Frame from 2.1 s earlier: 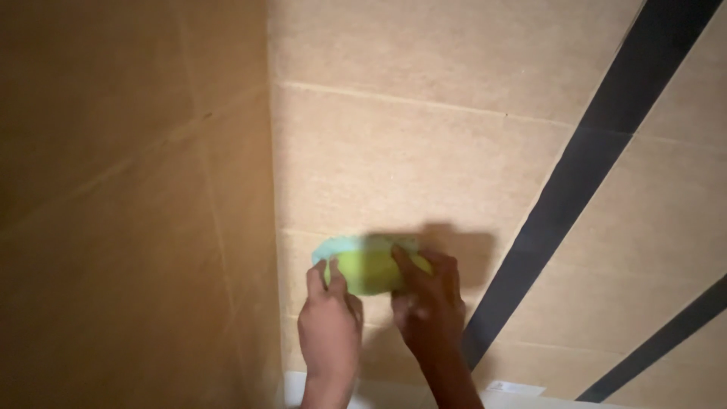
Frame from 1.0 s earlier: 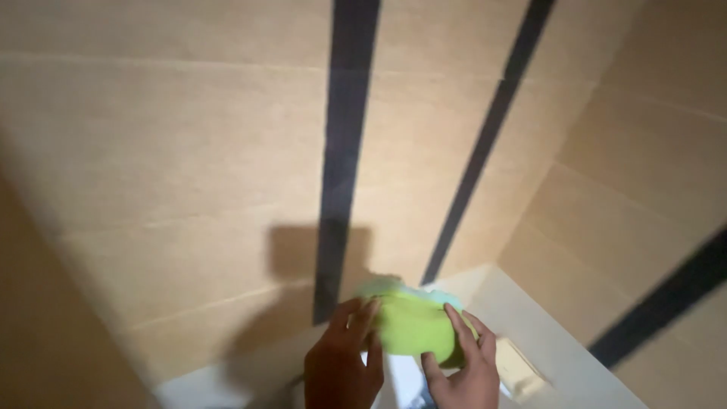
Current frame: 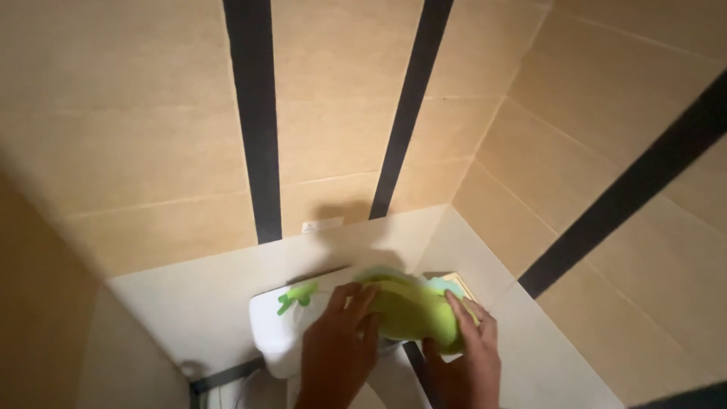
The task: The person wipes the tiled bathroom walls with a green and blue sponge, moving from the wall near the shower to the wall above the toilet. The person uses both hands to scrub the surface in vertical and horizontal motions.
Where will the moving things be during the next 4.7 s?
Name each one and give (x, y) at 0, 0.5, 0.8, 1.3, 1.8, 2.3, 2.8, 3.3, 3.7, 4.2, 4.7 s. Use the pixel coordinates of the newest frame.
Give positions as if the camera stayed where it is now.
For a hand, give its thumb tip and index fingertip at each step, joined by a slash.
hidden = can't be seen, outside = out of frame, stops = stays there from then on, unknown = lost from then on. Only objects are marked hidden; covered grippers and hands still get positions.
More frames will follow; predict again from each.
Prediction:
green and blue sponge: (411, 304) (388, 323) (363, 282) (344, 206) (345, 163) (323, 156) (315, 170) (318, 173) (322, 183) (331, 186) (353, 162)
left hand: (375, 318)/(375, 287) (354, 343)/(352, 305) (329, 302)/(326, 265) (317, 219)/(313, 193) (324, 178)/(316, 157) (308, 170)/(296, 151) (297, 179)/(293, 165) (299, 185)/(295, 173) (305, 197)/(298, 185) (310, 197)/(309, 189) (335, 173)/(334, 163)
right hand: (423, 343)/(449, 290) (412, 350)/(428, 300) (387, 308)/(401, 261) (368, 229)/(372, 189) (363, 182)/(364, 146) (332, 172)/(344, 144) (323, 181)/(332, 160) (326, 182)/(329, 162) (329, 194)/(337, 176) (338, 194)/(340, 178) (363, 175)/(369, 156)

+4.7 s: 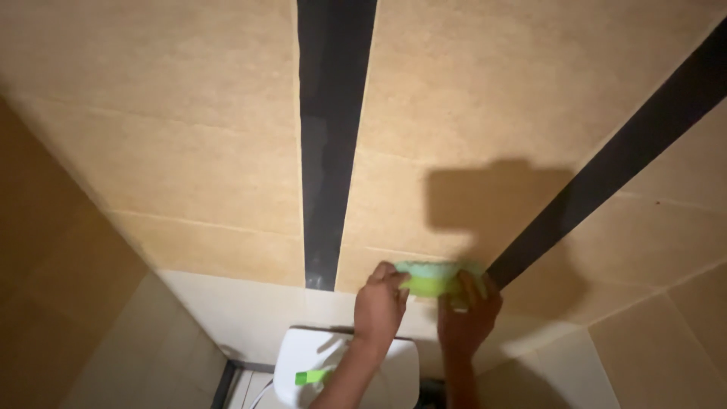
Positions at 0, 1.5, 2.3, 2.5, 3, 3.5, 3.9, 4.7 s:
green and blue sponge: (437, 279) (437, 247) (402, 242) (398, 243) (397, 234) (399, 200) (430, 220) (506, 232)
left hand: (405, 294)/(409, 278) (400, 255)/(405, 234) (366, 255)/(365, 234) (362, 259)/(360, 234) (357, 250)/(356, 224) (354, 220)/(352, 188) (377, 243)/(376, 205) (437, 249)/(454, 223)
right hand: (447, 296)/(463, 275) (446, 263)/(468, 237) (409, 261)/(422, 231) (413, 262)/(429, 231) (408, 252)/(419, 223) (417, 219)/(433, 187) (452, 241)/(477, 202) (529, 251)/(552, 223)

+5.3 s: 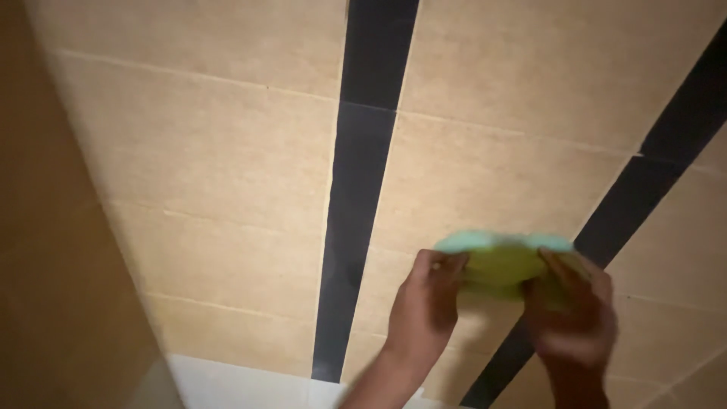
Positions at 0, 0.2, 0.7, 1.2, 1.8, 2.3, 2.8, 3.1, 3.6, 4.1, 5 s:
green and blue sponge: (505, 264) (505, 272) (513, 248) (490, 261) (479, 212) (470, 210) (453, 201) (430, 208) (418, 189) (418, 187) (441, 156)
left hand: (455, 279)/(465, 258) (450, 280)/(465, 263) (464, 262)/(463, 243) (437, 275)/(453, 249) (418, 249)/(436, 212) (415, 232)/(423, 204) (391, 220)/(402, 191) (377, 226)/(388, 198) (360, 209)/(369, 178) (356, 208)/(363, 175) (374, 171)/(385, 137)
right hand: (524, 284)/(547, 251) (536, 290)/(543, 268) (531, 274)/(558, 242) (510, 280)/(524, 250) (500, 229)/(512, 198) (488, 227)/(501, 196) (475, 217)/(494, 179) (448, 223)/(462, 193) (438, 205)/(451, 169) (444, 204)/(461, 163) (466, 172)/(482, 135)

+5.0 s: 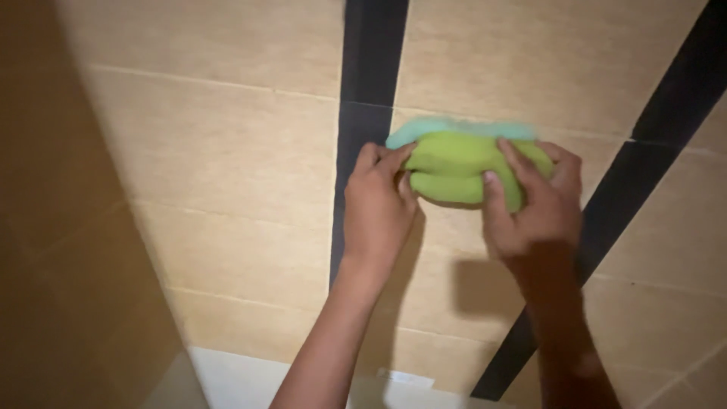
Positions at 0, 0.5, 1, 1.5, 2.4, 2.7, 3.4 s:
green and blue sponge: (466, 162) (484, 160) (498, 174) (543, 172) (525, 237) (525, 302) outside
left hand: (402, 177)/(413, 144) (421, 174)/(432, 144) (433, 195)/(444, 176) (476, 189)/(491, 162) (464, 259)/(489, 225) (464, 302)/(482, 277) outside
right hand: (490, 178)/(505, 144) (524, 170)/(534, 136) (522, 186)/(531, 154) (575, 189)/(584, 157) (546, 262)/(558, 228) (555, 342)/(572, 301) outside

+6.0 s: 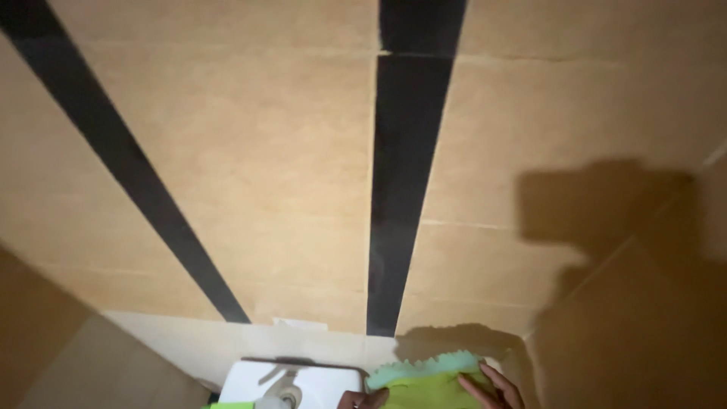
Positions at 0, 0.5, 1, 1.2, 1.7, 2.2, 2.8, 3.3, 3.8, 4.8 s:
green and blue sponge: (428, 387) (431, 392) (435, 399) (432, 378) (428, 355) (429, 360) (423, 351) (425, 336) (414, 316) (398, 304)

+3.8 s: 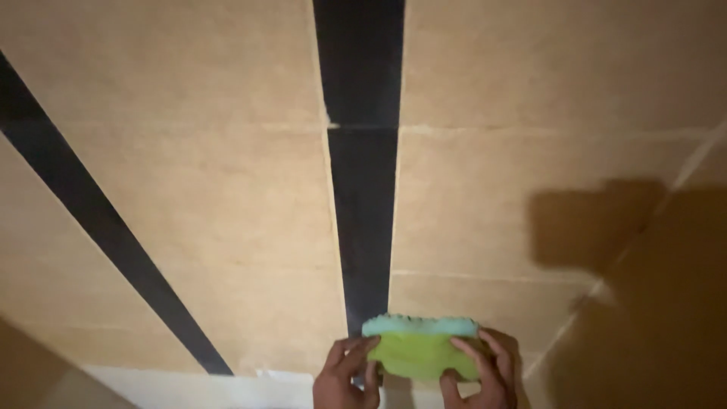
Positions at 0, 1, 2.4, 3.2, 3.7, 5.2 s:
green and blue sponge: (421, 348) (405, 334) (422, 326) (432, 329) (443, 337) (460, 324)
left hand: (369, 365)/(375, 337) (363, 349)/(363, 317) (391, 348)/(379, 316) (394, 348)/(386, 316) (401, 358)/(397, 325) (419, 342)/(418, 315)
right hand: (448, 373)/(453, 341) (438, 358)/(443, 328) (456, 350)/(462, 310) (465, 359)/(479, 322) (478, 365)/(489, 327) (492, 348)/(503, 311)

